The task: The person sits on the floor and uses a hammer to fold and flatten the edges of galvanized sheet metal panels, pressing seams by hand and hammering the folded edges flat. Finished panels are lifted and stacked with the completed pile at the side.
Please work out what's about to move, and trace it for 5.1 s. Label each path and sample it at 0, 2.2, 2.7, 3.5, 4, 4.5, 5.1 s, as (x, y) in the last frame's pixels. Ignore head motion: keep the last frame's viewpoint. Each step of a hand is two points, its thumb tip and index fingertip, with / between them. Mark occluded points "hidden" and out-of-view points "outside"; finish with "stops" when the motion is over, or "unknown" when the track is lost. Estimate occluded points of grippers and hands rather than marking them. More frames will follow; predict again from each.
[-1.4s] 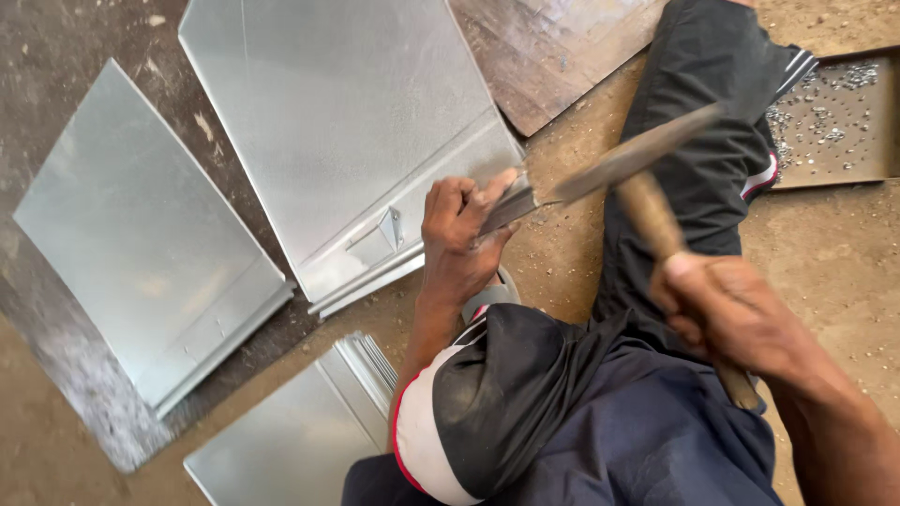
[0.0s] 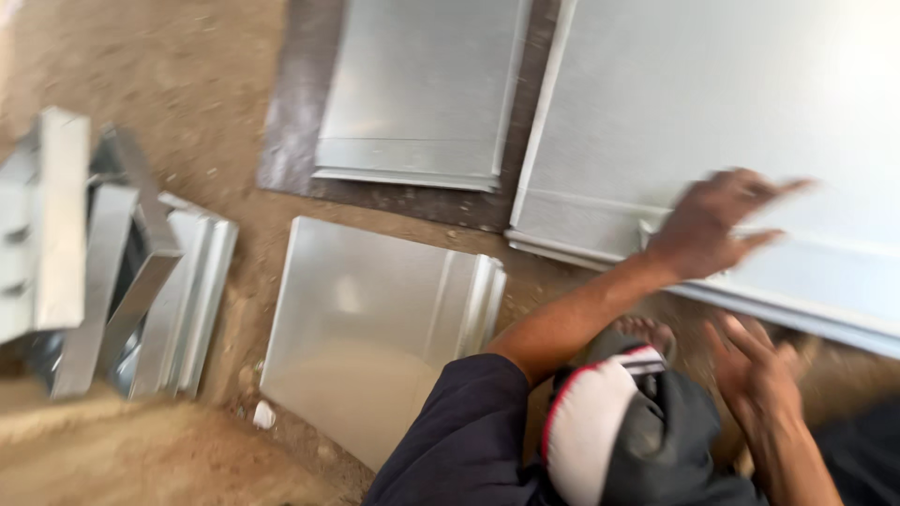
left hand: (788, 235)/(821, 172) (689, 320)/(707, 342) (652, 316)/(614, 357) (609, 345)/(643, 320) (603, 360)/(643, 334) (624, 296)/(633, 282) (469, 193)/(471, 169)

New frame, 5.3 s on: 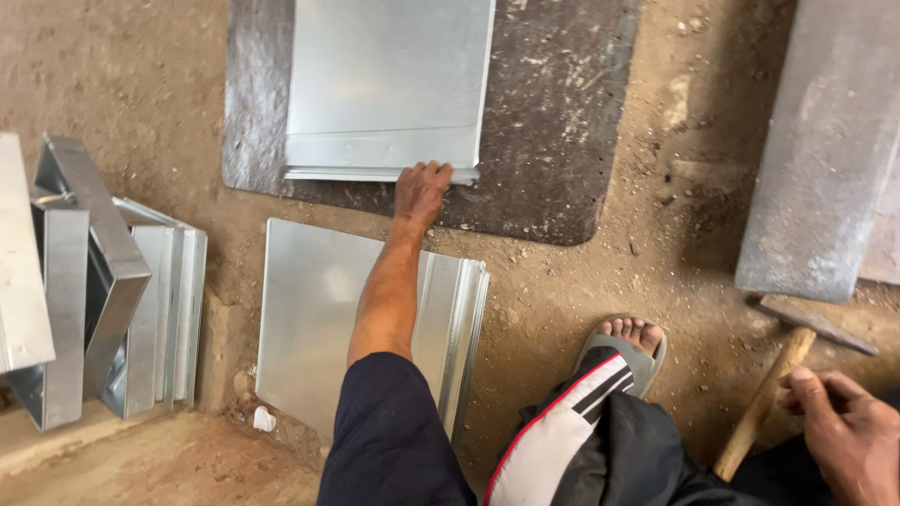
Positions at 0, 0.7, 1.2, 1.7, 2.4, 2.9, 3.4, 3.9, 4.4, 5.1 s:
wooden-handled hammer: (773, 382) (773, 382) (773, 382) (773, 382) (872, 440) outside outside outside outside outside
galvanized panel with handle: (390, 73) (537, 136) (678, 121) (728, 96) (730, 76) (698, 57) stops
left hand: (450, 170)/(454, 160) (522, 322)/(520, 255) (547, 272)/(574, 250) (554, 225)/(617, 205) (788, 287)/(884, 247) (758, 277)/(839, 250) (753, 276)/(834, 249) stops
right hand: (796, 369)/(786, 377) (640, 243)/(656, 264) (796, 300)/(822, 278) (806, 299)/(801, 298) (826, 425)/(829, 438) outside/(884, 420) outside/(877, 407) outside/(888, 406) outside/(890, 421) outside/(892, 401)

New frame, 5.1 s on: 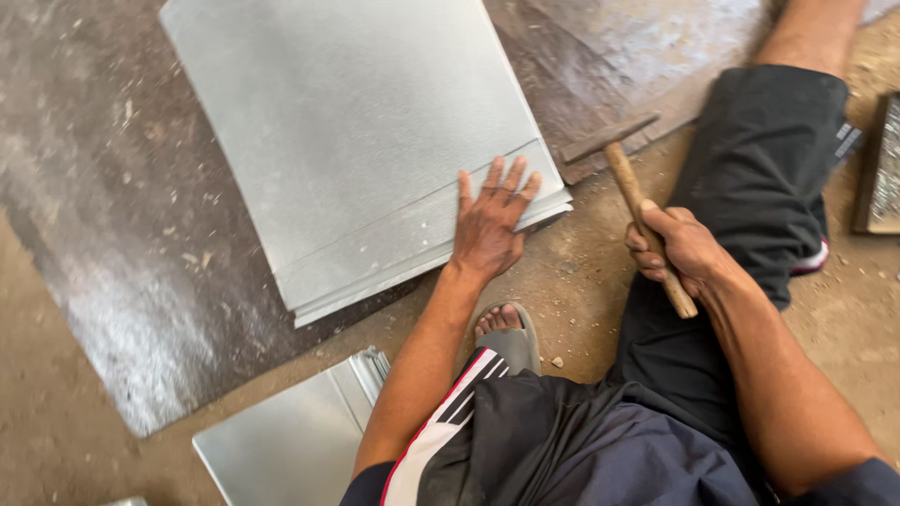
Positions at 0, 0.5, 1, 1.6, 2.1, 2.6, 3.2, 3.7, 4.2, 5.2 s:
wooden-handled hammer: (634, 197) (666, 210) (694, 172) (675, 166) (652, 182) (641, 214) (628, 251) (635, 251) (646, 253) (699, 220)
galvanized panel with handle: (359, 126) (379, 122) (404, 164) (404, 177) (404, 177) (350, 145) (363, 133) (383, 135) stops
left hand: (519, 226)/(542, 178) (544, 231)/(559, 187) (558, 254)/(588, 212) (553, 257)/(587, 219) (558, 262)/(586, 219) (556, 221)/(572, 185) (549, 212)/(578, 160) (553, 216)/(584, 163) (554, 219)/(585, 164) (537, 233)/(570, 182)
right hand: (641, 203)/(648, 244) (673, 211)/(677, 229) (719, 191)/(708, 157) (701, 187)/(686, 153) (686, 199)/(677, 161) (564, 157)/(573, 168) (650, 234)/(626, 261) (652, 233)/(628, 263) (644, 232)/(624, 264) (698, 227)/(709, 250)

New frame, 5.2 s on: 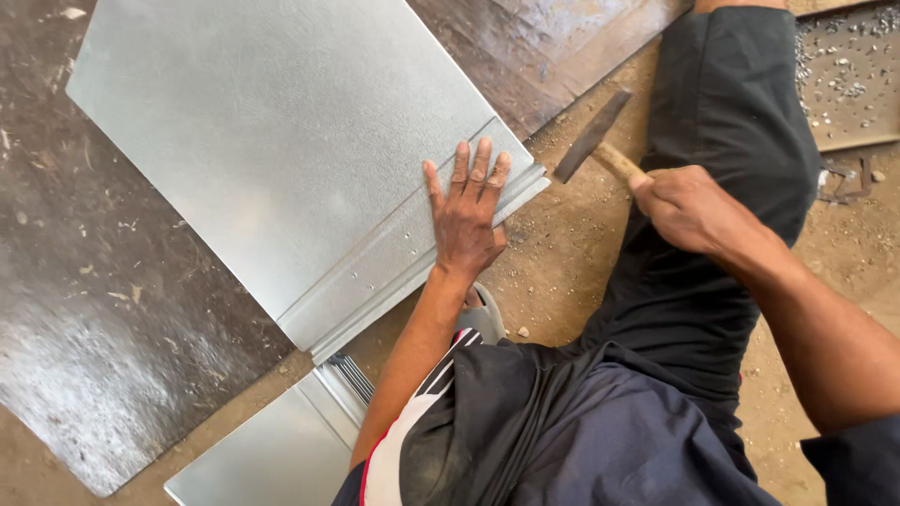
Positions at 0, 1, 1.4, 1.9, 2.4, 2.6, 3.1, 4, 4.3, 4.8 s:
wooden-handled hammer: (636, 179) (628, 189) (627, 215) (570, 254) stops
thin metal wire pin: hidden hidden hidden (853, 185) (840, 185) (829, 233) (562, 266) (546, 185) (539, 194) (530, 208)
left hand: (483, 214)/(507, 157) (487, 215)/(502, 160) (481, 218)/(496, 161) (492, 249)/(482, 217) (487, 268)/(485, 241) (483, 265)/(481, 239) (556, 268)/(557, 268) (511, 224)/(504, 213) stops
right hand: (638, 185)/(652, 206) (629, 190)/(642, 230) (619, 208)/(622, 242) (884, 172)/(890, 159) (849, 178)/(843, 193) (846, 210)/(854, 216) (574, 263)/(581, 253) (570, 172)/(563, 164) (565, 174)/(556, 167) (553, 189)/(547, 182)

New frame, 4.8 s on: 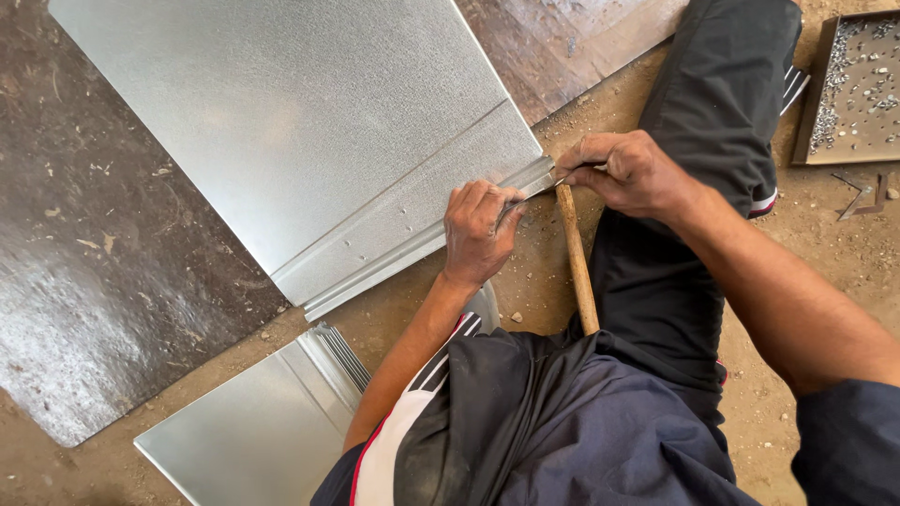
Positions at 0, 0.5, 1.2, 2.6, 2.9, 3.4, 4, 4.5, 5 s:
wooden-handled hammer: (574, 246) (574, 246) (669, 228) (633, 231) (626, 230) (600, 223) (573, 212) (573, 216) (579, 225)
galvanized panel with handle: (298, 98) (298, 98) (298, 98) (298, 98) (298, 98) (308, 80) outside (179, 33) (315, 49)
left hand: (524, 208)/(518, 199) (519, 208)/(531, 184) (530, 204)/(545, 178) (523, 206)/(533, 183) (524, 207)/(533, 184) (396, 213)/(415, 177) outside (158, 265)/(134, 233) (315, 232)/(314, 230)
right hand: (573, 173)/(567, 164) (574, 214)/(589, 184) (641, 247)/(654, 264) (625, 252)/(630, 258) (613, 261)/(618, 270) (578, 237)/(593, 255) (546, 221)/(562, 238) (547, 227)/(567, 241) (557, 236)/(573, 255)

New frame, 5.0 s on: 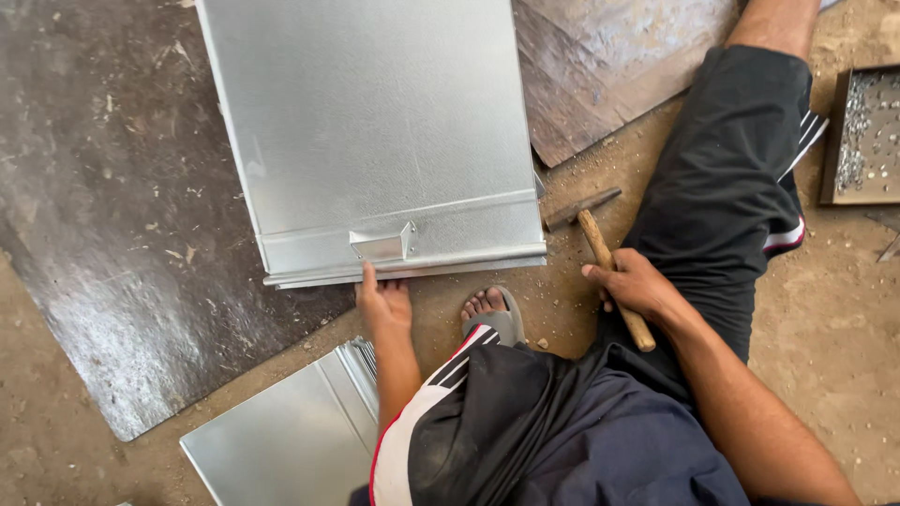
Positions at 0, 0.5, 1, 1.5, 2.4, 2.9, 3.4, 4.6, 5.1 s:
wooden-handled hammer: (605, 259) (612, 259) (638, 223) (657, 226) (628, 241) (638, 231) (661, 189) (658, 200) (642, 238)
left hand: (361, 258)/(360, 258) (514, 247)/(523, 183) (526, 209)/(531, 149) (518, 217)/(530, 154) (515, 218)/(527, 155) (512, 222)/(525, 159) (514, 221)/(530, 168) (513, 223)/(529, 172) (547, 208)/(552, 133)
right hand: (584, 269)/(600, 288) (589, 261)/(605, 280) (618, 227)/(630, 248) (628, 231)/(642, 246) (607, 256)/(615, 287) (615, 247)/(629, 274) (654, 198)/(641, 164) (652, 220)/(640, 186) (627, 230)/(626, 247)

